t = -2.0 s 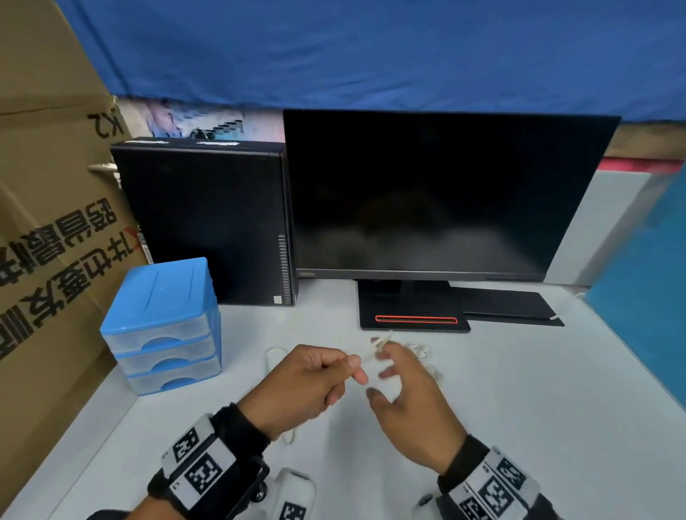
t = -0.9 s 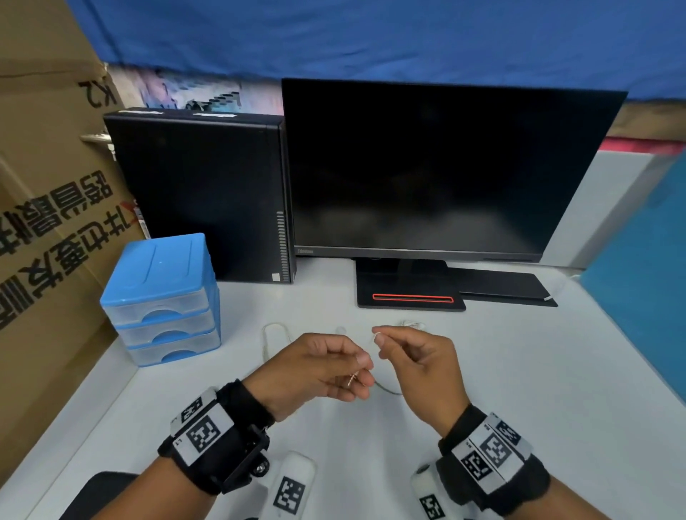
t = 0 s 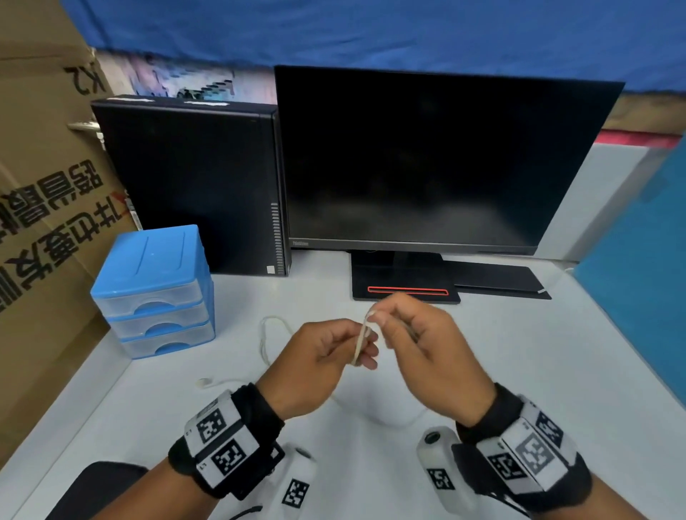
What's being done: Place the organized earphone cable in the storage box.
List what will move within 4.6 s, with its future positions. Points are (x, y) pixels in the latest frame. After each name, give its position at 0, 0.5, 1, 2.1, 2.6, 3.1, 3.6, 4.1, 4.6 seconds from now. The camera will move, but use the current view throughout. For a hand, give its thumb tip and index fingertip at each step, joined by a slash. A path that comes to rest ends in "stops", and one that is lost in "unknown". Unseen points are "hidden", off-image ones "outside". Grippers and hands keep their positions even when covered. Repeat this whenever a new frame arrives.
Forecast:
white earphones with black splitter: (361, 341) (332, 337) (368, 334) (322, 325) (333, 314) (345, 335) (314, 308) (344, 310) (292, 291)
left hand: (359, 338)/(373, 344) (329, 300)/(339, 289) (356, 326)/(386, 329) (314, 285)/(331, 292) (326, 279)/(346, 285) (348, 308)/(364, 331) (313, 283)/(331, 294) (335, 291)/(369, 312) (263, 254)/(284, 251)
right hand: (378, 315)/(368, 329) (334, 372)/(329, 395) (390, 300)/(375, 308) (346, 347)/(332, 365) (339, 353)/(327, 373) (373, 309)/(363, 322) (333, 350)/(319, 371) (373, 307)/(362, 324) (330, 354)/(331, 357)

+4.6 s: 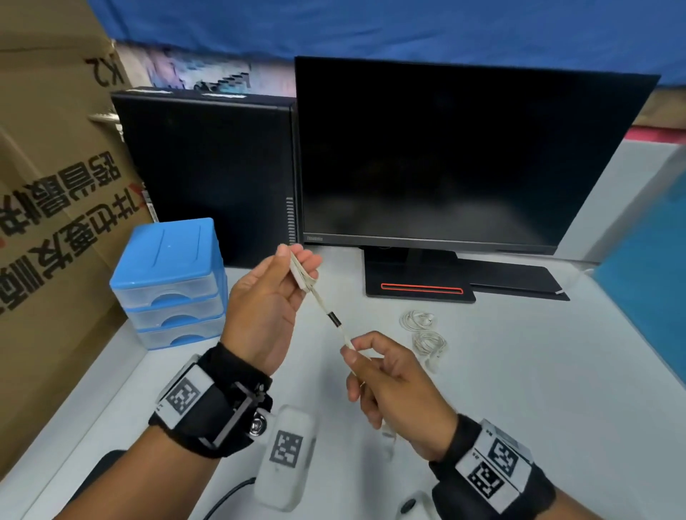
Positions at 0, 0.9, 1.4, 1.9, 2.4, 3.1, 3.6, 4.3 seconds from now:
white earphones with black splitter: (310, 286) (300, 249) (366, 144) (355, 213) (350, 229) (363, 290) (343, 302) (358, 327)
left hand: (282, 248)/(302, 245) (275, 212)/(280, 242) (337, 72)/(342, 113) (355, 168)/(358, 203) (338, 209)/(363, 212) (354, 260)/(383, 274) (333, 286)/(357, 296) (352, 297)/(372, 321)
right hand: (347, 350)/(347, 353) (382, 325)/(357, 329) (376, 351)/(331, 331) (391, 261)/(382, 260) (382, 308)/(369, 325) (379, 295)/(375, 328) (366, 340)/(349, 340) (367, 336)/(360, 319)

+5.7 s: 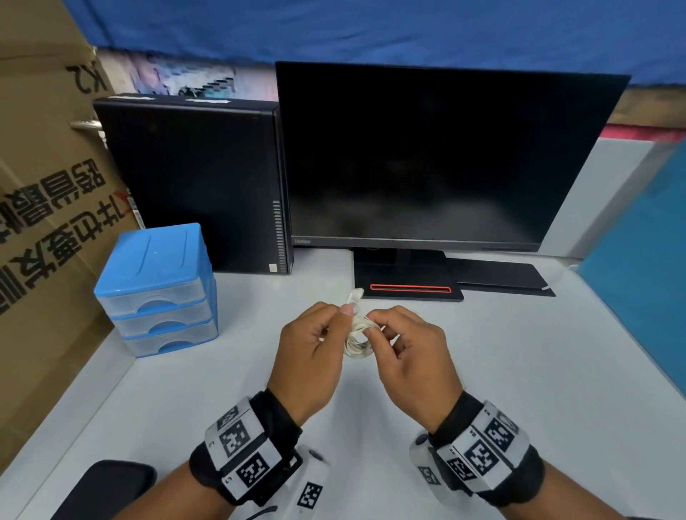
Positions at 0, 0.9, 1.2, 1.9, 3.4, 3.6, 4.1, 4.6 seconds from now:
white earphones with black splitter: (359, 335) (358, 339) (364, 330) (355, 341) (341, 374) (339, 373) (343, 371) (352, 362)
left hand: (346, 305)/(356, 335) (348, 314)/(351, 314) (378, 342)/(370, 315) (357, 342)/(359, 329) (339, 371)/(345, 368) (342, 366)/(349, 363) (342, 375)/(348, 369) (350, 359)/(358, 359)
right hand: (369, 327)/(360, 322) (370, 330)/(359, 321) (375, 326)/(365, 320) (365, 333)/(359, 335) (349, 369)/(344, 375) (348, 369)/(340, 375) (350, 373)/(350, 373) (354, 375)/(359, 367)

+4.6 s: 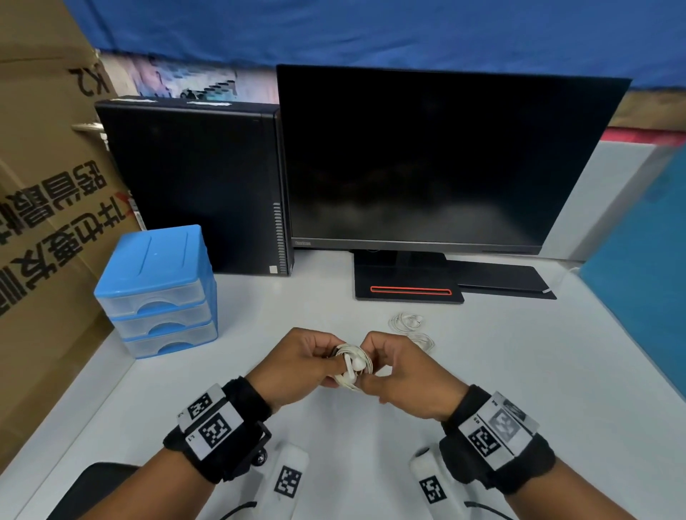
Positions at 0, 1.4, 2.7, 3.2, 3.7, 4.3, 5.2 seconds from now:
white earphones with black splitter: (352, 366) (353, 360) (347, 352) (352, 356) (355, 344) (310, 320) (226, 300)
left hand: (350, 363)/(357, 362) (348, 358)/(364, 353) (350, 351)/(354, 348) (357, 362)/(352, 337) (348, 339)/(344, 326) (290, 312)/(291, 304) (151, 277)/(161, 302)
right hand: (353, 379)/(358, 370) (361, 344)/(351, 338) (358, 345)/(356, 342) (358, 348)/(345, 334) (364, 340)/(359, 324) (318, 315)/(310, 304) (231, 286)/(216, 281)

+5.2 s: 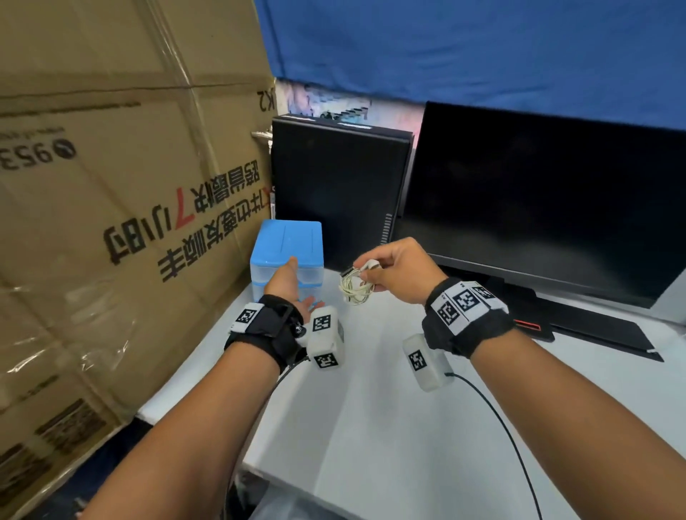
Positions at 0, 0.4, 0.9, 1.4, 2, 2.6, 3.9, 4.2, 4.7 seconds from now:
white earphones with black splitter: (357, 284) (327, 266) (281, 289) (286, 283) hidden hidden hidden hidden hidden
coiled white earphones: hidden hidden (502, 366) (502, 366) (502, 366) (503, 370) (299, 301) (301, 304) hidden
translucent plastic drawer: (286, 276) (289, 291) (272, 304) (275, 297) (293, 273) stops
translucent plastic drawer: (264, 294) (264, 294) (264, 294) (264, 294) (264, 294) (290, 299) (291, 328) (293, 326) (293, 293)
left hand: (299, 255)/(293, 278) (304, 277)/(306, 289) (295, 293)/(312, 304) (292, 289)/(303, 292) (309, 269)/(312, 290) (313, 282)/(314, 298) (319, 313)/(326, 323) (318, 311)/(322, 326) (315, 292)/(308, 294)
right hand: (361, 274)/(354, 267) (332, 257)/(327, 251) (291, 285)/(289, 285) (300, 279)/(299, 289) (475, 289)/(471, 298) (505, 369)/(520, 365) (308, 296)/(313, 293) (321, 278)/(322, 277) (505, 327)/(510, 341)

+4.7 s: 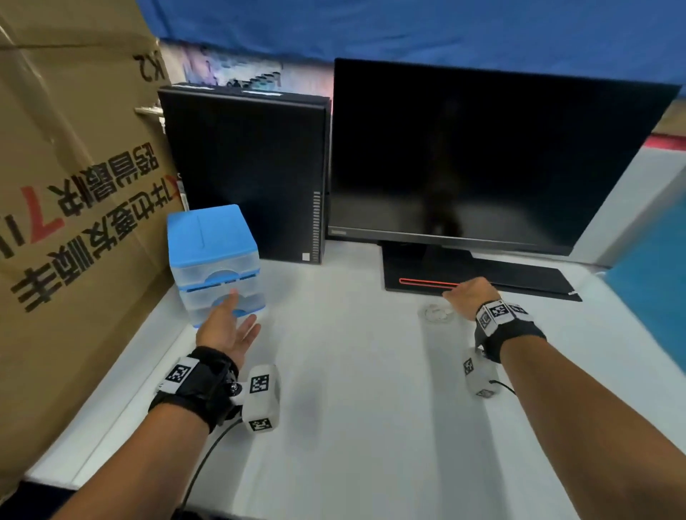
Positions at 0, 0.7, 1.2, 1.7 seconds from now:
coiled white earphones: (436, 313) (430, 313) (266, 305) (234, 332)
translucent plastic drawer: (209, 316) (227, 307) (229, 335) (209, 354)
left hand: (241, 290)/(237, 293) (229, 301)/(233, 304) (235, 331)/(250, 340) (242, 348)/(254, 354)
right hand: (445, 294)/(452, 307) (434, 309)/(439, 314) (281, 296)/(281, 302) (241, 318)/(241, 312)

